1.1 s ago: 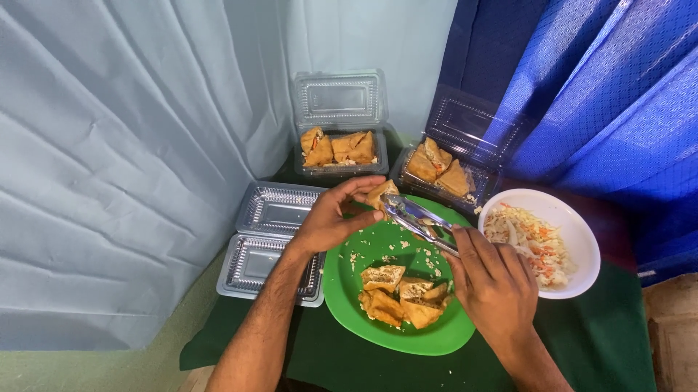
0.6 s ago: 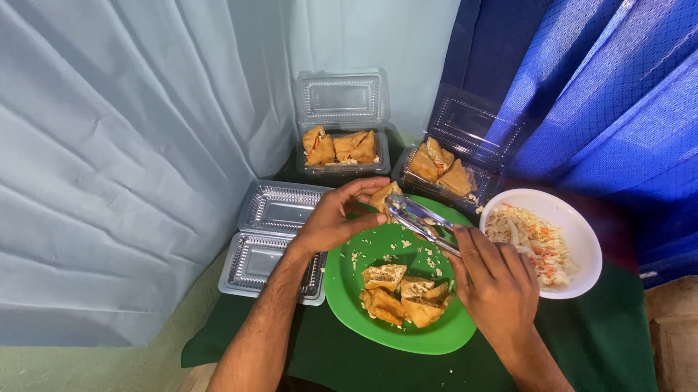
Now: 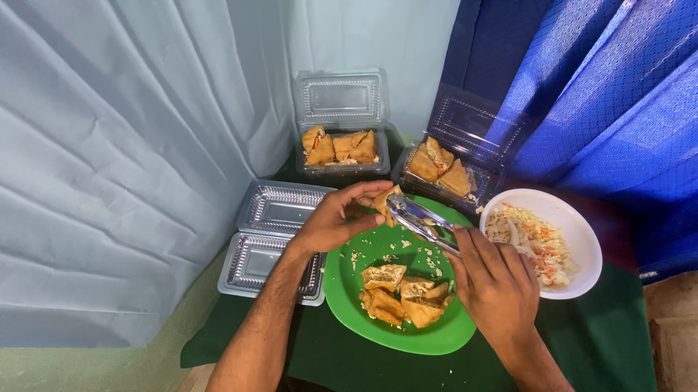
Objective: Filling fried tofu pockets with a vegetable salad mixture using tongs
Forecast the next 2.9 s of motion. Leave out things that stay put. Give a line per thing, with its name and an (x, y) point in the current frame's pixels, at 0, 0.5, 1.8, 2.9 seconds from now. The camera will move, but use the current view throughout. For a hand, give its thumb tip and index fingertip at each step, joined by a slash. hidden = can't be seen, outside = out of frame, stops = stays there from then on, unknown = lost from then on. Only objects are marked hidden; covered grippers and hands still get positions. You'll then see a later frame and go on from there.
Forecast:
fried tofu pocket: (386, 203) (382, 208) (376, 190) (380, 196)
left hand: (383, 220)/(391, 186) (382, 228)/(393, 192) (376, 209)/(373, 178) (381, 216)/(377, 167)

